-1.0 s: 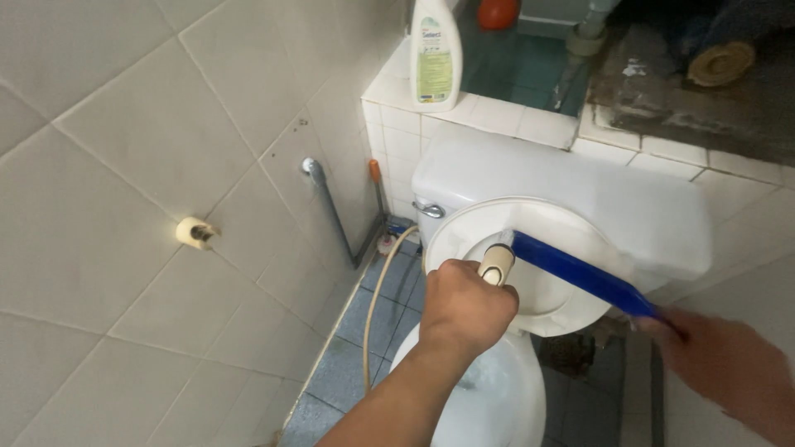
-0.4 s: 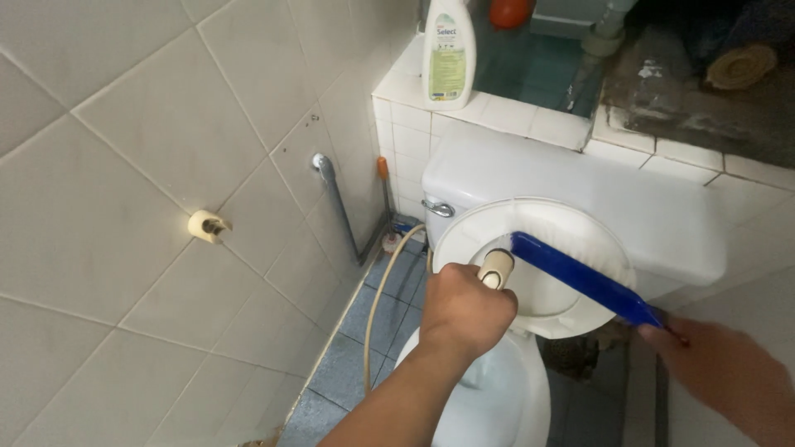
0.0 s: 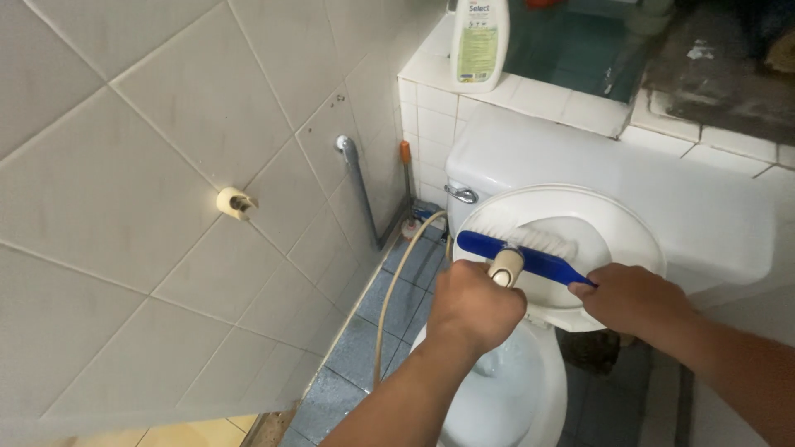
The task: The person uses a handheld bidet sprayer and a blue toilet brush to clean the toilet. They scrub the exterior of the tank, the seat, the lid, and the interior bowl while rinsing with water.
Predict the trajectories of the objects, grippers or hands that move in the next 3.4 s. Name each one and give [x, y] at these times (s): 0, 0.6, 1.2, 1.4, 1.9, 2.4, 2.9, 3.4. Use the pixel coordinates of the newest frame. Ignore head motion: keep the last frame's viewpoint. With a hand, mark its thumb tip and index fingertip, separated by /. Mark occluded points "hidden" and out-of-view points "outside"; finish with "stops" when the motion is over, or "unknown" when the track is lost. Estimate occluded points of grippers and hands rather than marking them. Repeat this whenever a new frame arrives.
blue toilet brush: [528, 260] [570, 260] [592, 265] [591, 260] [594, 259] [594, 271] [597, 269] [598, 279]
cream handheld bidet sprayer: [506, 268] [526, 277] [543, 280] [545, 283] [550, 283] [547, 299] [525, 297] [492, 289]
left hand: [508, 298]/[504, 303] [531, 306]/[523, 307] [548, 312]/[532, 301] [548, 318]/[533, 312] [553, 320]/[537, 314] [557, 336]/[531, 326] [534, 335]/[506, 328] [476, 338]/[468, 320]
right hand: [574, 285]/[599, 315] [628, 298]/[653, 334] [650, 307]/[672, 336] [647, 306]/[667, 324] [647, 308]/[664, 335] [643, 329]/[662, 351] [651, 331]/[665, 348] [649, 344]/[671, 364]

